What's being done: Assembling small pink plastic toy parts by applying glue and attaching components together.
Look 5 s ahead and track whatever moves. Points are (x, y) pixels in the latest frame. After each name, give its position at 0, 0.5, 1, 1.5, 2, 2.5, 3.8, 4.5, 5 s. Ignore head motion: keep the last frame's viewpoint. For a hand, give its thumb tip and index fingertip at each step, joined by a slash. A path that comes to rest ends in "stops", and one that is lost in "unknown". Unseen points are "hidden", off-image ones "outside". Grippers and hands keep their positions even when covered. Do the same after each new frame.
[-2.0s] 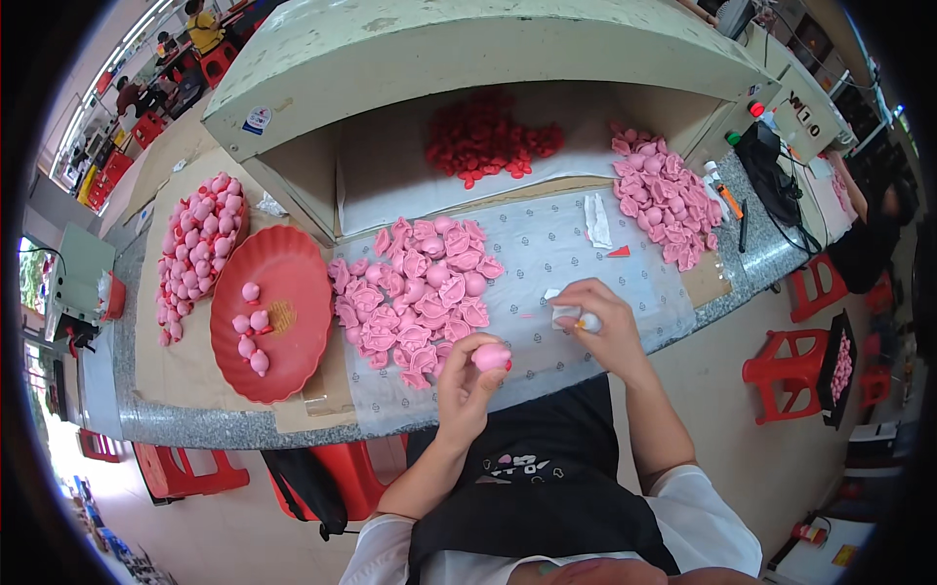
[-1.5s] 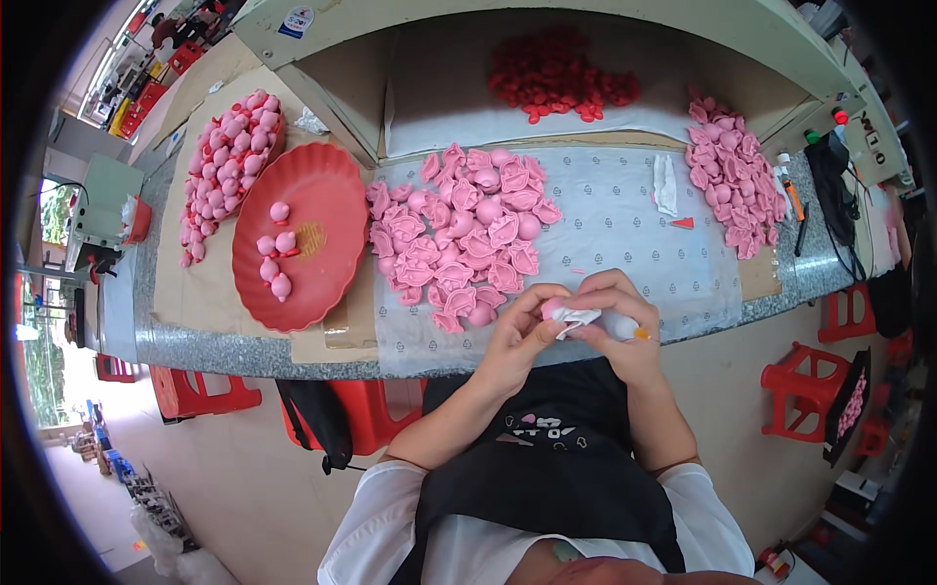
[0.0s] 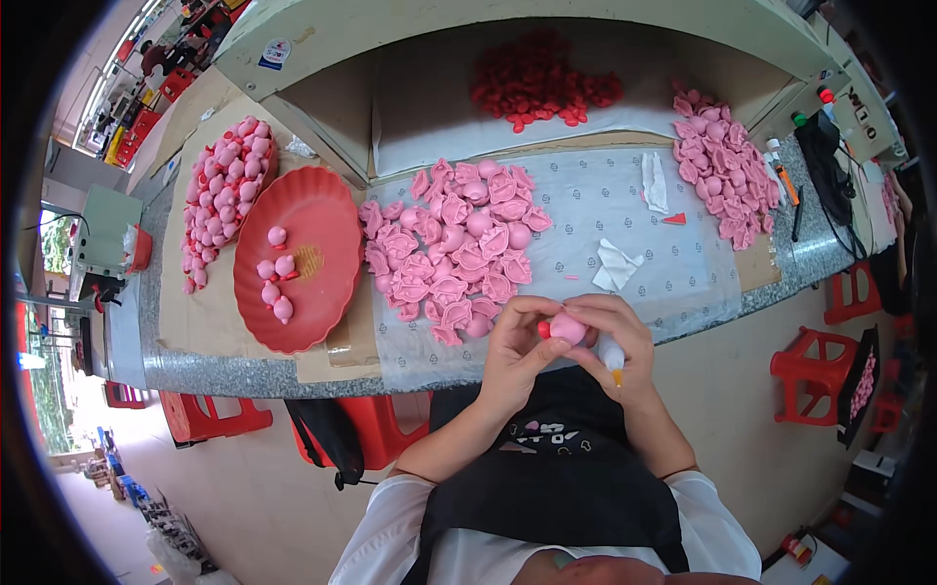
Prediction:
pink round toy with red feet: (564, 329) (564, 332) (557, 323) (563, 326) (562, 332) (482, 316) (301, 272) stops
glue bottle with orange nozzle: (612, 355) (604, 361) (589, 362) (606, 342) (610, 341) (626, 297) (677, 274) (642, 307) (629, 315)
red plastic feet piece: hidden hidden hidden hidden hidden hidden (647, 258) (604, 289) (594, 296)
left hand: (560, 339)/(555, 312) (572, 350)/(561, 311) (554, 331)/(560, 308) (548, 322)/(557, 301) (539, 310)/(572, 314) (478, 318)/(493, 300) (522, 176)/(508, 155) (578, 290)/(580, 272) (572, 308)/(574, 285)
right hand: (572, 344)/(579, 315) (563, 347)/(576, 319) (560, 337)/(568, 313) (560, 349)/(574, 309) (564, 360)/(569, 312) (585, 311)/(588, 268) (643, 266)/(651, 251) (602, 305)/(610, 278) (589, 307)/(597, 280)

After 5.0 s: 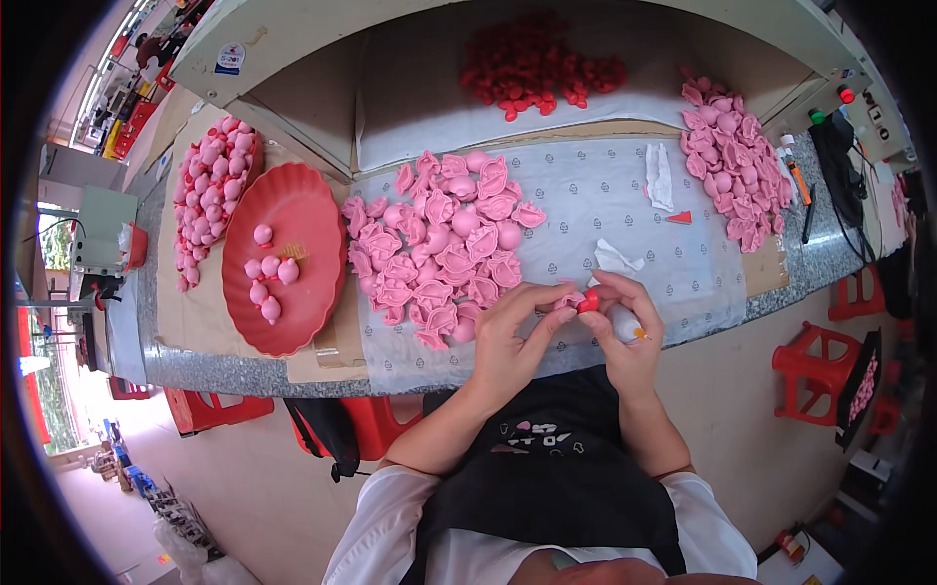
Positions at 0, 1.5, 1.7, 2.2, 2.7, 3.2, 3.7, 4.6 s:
glue bottle with orange nozzle: (625, 323) (612, 338) (611, 342) (617, 379) (622, 343) (600, 344) (711, 332) (631, 404)
red plastic feet piece: (589, 301) (583, 329) (580, 337) (586, 365) (586, 357) (566, 342) (552, 342) (564, 353)
pink plastic half shell: (570, 300) hidden hidden hidden (571, 355) (554, 323) (556, 320) (573, 332)
left hand: (565, 313)/(567, 289) (571, 314)/(563, 335) (569, 326)/(555, 339) (582, 361)/(554, 358) (566, 390)/(579, 338) (549, 355)/(559, 303) (522, 323)/(559, 290) (544, 335)/(579, 307)
right hand: (583, 313)/(593, 285) (568, 340)/(576, 326) (572, 351)/(579, 331) (566, 377)/(578, 354) (586, 355)/(590, 338) (586, 350)/(582, 322) (695, 346)/(713, 308) (589, 421)/(648, 393)

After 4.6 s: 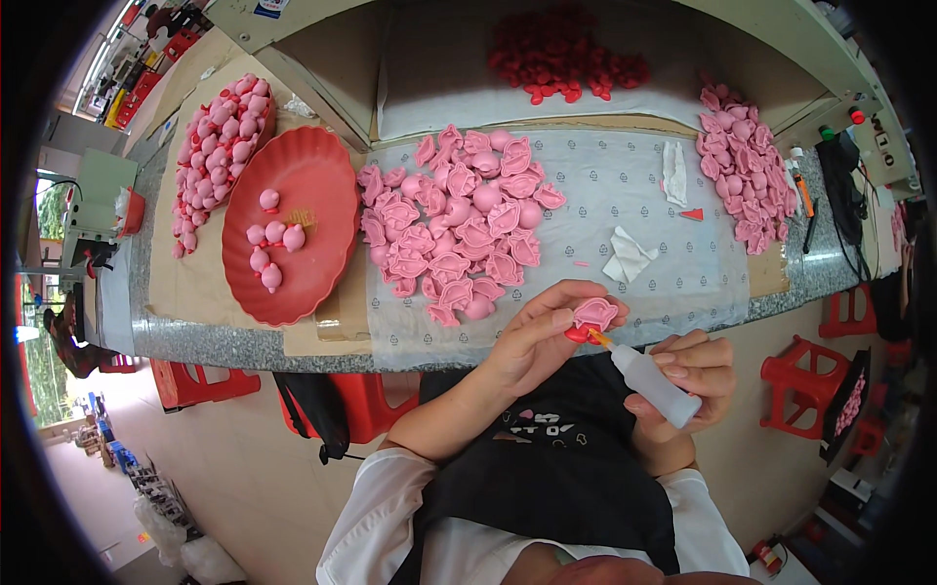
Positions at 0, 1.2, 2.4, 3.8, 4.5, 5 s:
glue bottle with orange nozzle: (653, 385) (642, 385) (648, 378) (672, 372) (662, 369) (657, 375)
right hand: (608, 402)/(672, 373) (605, 402)/(660, 376) (606, 388)/(661, 367) (633, 380)/(685, 361) (624, 375)/(674, 358) (609, 383)/(667, 365)

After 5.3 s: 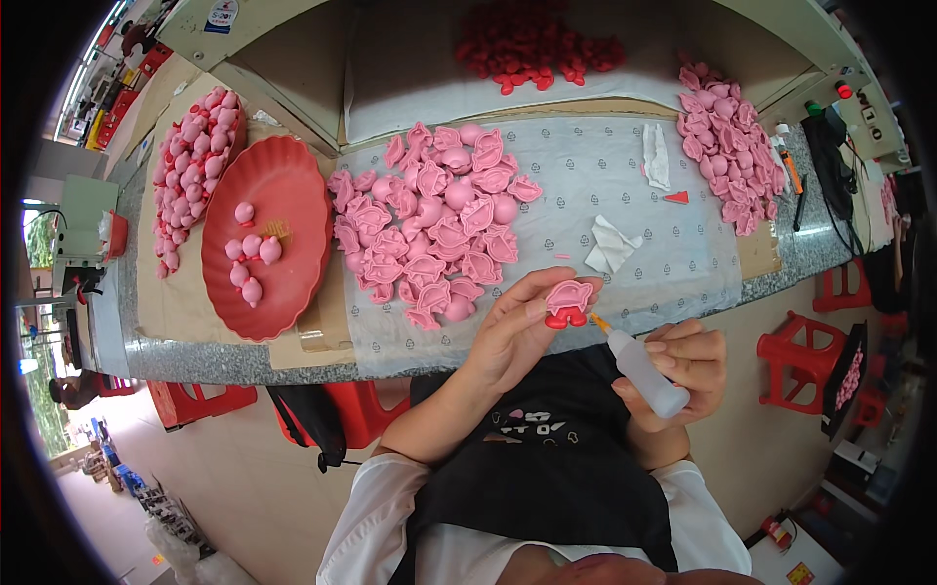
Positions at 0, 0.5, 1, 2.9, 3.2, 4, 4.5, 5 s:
right hand: (599, 383)/(660, 361) (607, 386)/(670, 361) (607, 386)/(665, 358) (599, 403)/(656, 371) (596, 399)/(652, 370) (590, 401)/(646, 370) stops

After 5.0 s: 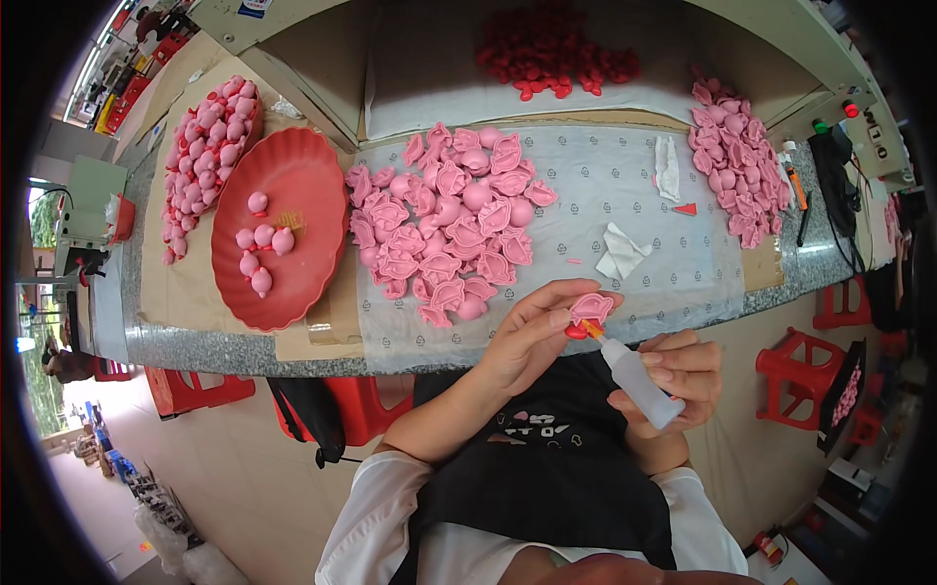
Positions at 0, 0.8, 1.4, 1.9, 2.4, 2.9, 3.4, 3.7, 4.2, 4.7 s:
glue bottle with orange nozzle: (640, 382) (741, 324) (694, 157) (706, 274) (686, 339) (657, 344) (658, 338) (657, 336) (631, 325) (613, 337)
red plastic feet piece: hidden (553, 313) (554, 310) (555, 308) (588, 318) (588, 334) (592, 343) (594, 342) (598, 341) (585, 354)
pink plastic half shell: hidden (553, 292) (556, 289) (558, 286) (596, 298) (596, 310) (600, 316) (606, 326) (592, 320) (576, 334)
pink plastic domed half shell: hidden hidden hidden (675, 257) (641, 313) (606, 322) (609, 324) (610, 333) (603, 320) (585, 335)
right hand: (598, 403)/(656, 372) (714, 334)/(748, 323) (698, 166)/(711, 152) (682, 271)/(689, 248) (641, 328)/(653, 291) (606, 342)/(618, 300) (611, 340)/(622, 298) (612, 355)/(609, 312) (616, 329)/(589, 311) (604, 337)/(572, 329)

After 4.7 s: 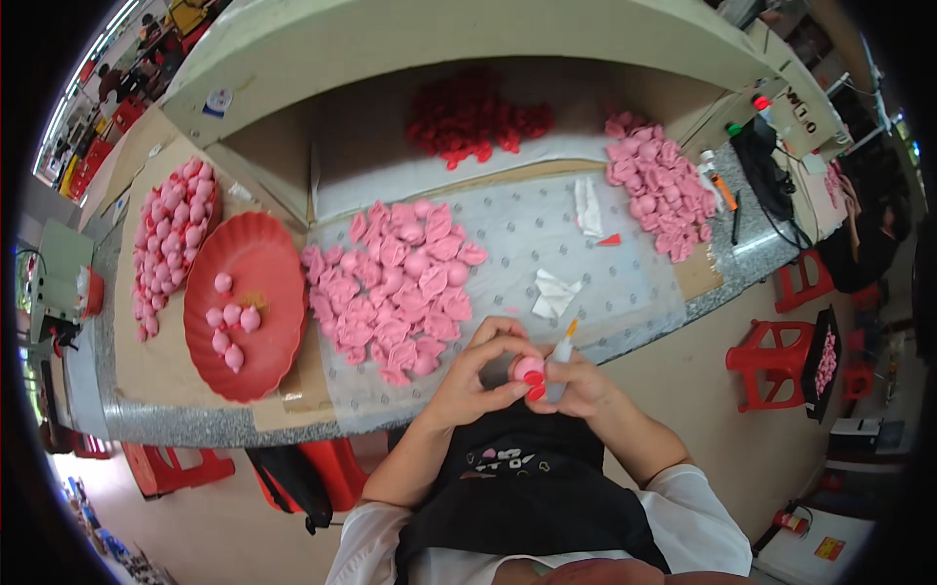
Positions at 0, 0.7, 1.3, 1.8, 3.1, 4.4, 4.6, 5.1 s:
glue bottle with orange nozzle: (558, 366) (575, 382) (580, 371) (582, 363) (579, 359) (578, 363) (574, 373) (581, 360)
crumpled white tissue: (555, 294) (555, 294) (555, 294) (555, 294) (523, 361) (541, 299) stops
red plastic feet piece: (534, 385) (509, 366) hidden hidden hidden hidden hidden hidden
pink plastic half shell: (523, 369) (529, 359) (514, 355) (522, 352) (505, 344) (515, 349) (518, 355) (521, 357)
pink plastic domed half shell: (531, 369) (534, 365) (518, 363) (525, 359) (510, 348) (519, 355) (522, 361) (525, 363)
left hand: (529, 393)/(534, 357) (526, 380)/(524, 354) (493, 364)/(498, 351) (503, 368)/(503, 350) (500, 357)/(514, 328) (522, 373)/(510, 332) (519, 385)/(507, 349) (507, 373)/(512, 357)
right hand: (548, 367)/(520, 365) (528, 379)/(542, 347) (523, 381)/(538, 352) (544, 370)/(549, 357) (531, 369)/(535, 353) (530, 375)/(543, 344) (530, 383)/(544, 355) (543, 381)/(551, 364)

